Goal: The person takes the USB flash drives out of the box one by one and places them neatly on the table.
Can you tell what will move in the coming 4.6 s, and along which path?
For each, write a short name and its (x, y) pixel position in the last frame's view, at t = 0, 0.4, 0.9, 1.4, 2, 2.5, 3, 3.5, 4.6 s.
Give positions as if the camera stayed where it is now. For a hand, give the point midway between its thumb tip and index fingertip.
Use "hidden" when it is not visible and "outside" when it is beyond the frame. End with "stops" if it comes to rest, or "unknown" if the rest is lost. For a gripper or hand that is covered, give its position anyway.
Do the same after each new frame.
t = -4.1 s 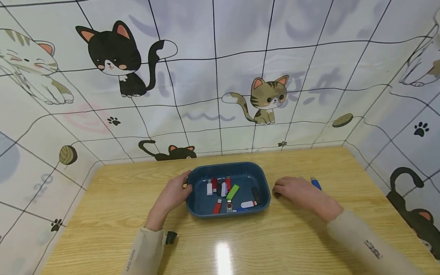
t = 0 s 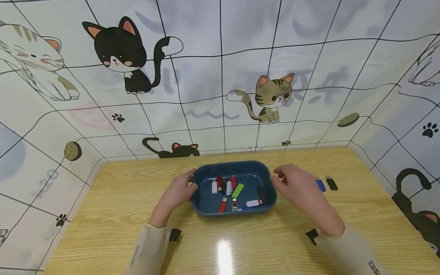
dark red and silver swivel USB flash drive: (234, 205) (234, 205) hidden hidden hidden (230, 196) (232, 192) (241, 185) (279, 173)
right hand: (276, 176) (247, 189) (237, 203) (236, 204) (235, 204) (233, 201) (232, 197) (241, 190) (280, 172)

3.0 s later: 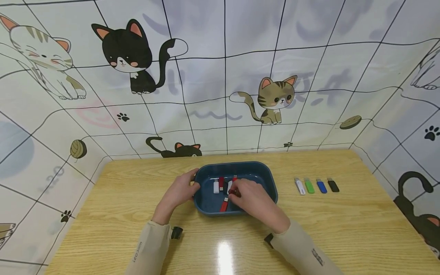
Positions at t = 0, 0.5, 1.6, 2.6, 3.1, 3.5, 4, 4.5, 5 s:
dark red and silver swivel USB flash drive: (234, 192) (242, 185) (281, 174) (289, 179) (288, 184) (288, 185) stops
right hand: (234, 197) (243, 190) (281, 172) (291, 177) (290, 183) (292, 186) (293, 187) (296, 183) (290, 171)

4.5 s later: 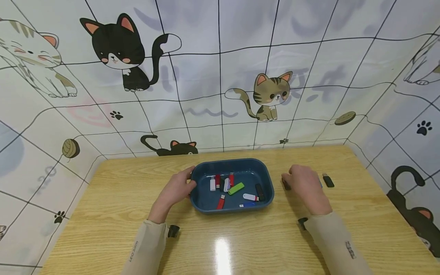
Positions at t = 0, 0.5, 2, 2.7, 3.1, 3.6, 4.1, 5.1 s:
long black USB flash drive: (260, 192) (260, 192) hidden hidden hidden hidden hidden (266, 171)
right hand: (291, 179) (286, 168) (252, 187) (253, 185) (249, 178) (250, 178) (251, 178) (266, 170)

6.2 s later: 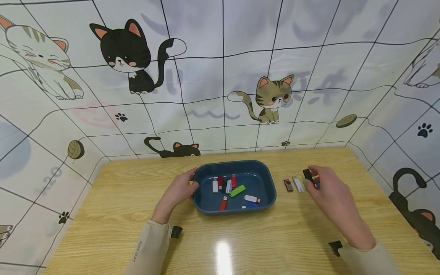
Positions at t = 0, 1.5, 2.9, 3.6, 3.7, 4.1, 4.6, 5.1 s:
long black USB flash drive: (309, 176) (340, 197) (341, 197) (341, 200) stops
right hand: (312, 175) (344, 197) (344, 196) (308, 182) (299, 183) (269, 187) (254, 188) (249, 196)

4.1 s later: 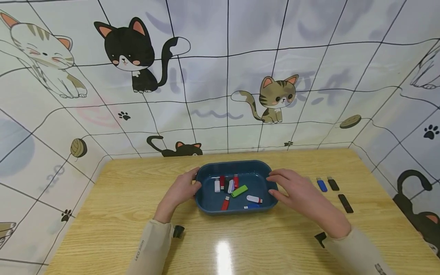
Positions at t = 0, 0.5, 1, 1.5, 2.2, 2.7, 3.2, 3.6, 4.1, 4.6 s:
blue USB flash drive: (253, 206) (253, 206) (253, 206) (250, 206) (248, 199) (247, 198) (247, 198) (247, 200) (247, 199) (249, 191)
right hand: (272, 187) (257, 188) (251, 196) (250, 204) (249, 199) (250, 202) (250, 202) (249, 203) (249, 202) (248, 194)

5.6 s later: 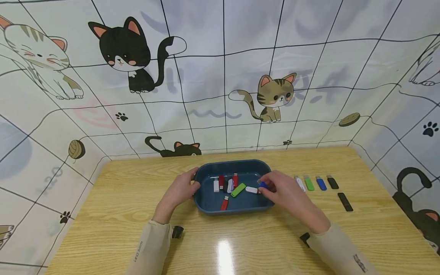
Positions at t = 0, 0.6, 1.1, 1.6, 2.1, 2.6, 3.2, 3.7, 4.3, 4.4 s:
blue USB flash drive: (264, 185) (290, 182) (313, 185) (330, 190) (331, 197) (331, 199) (329, 199) (329, 200) hidden hidden
right hand: (263, 188) (290, 184) (313, 186) (331, 191) (334, 197) (335, 203) (331, 203) (331, 204) (326, 191) (319, 188)

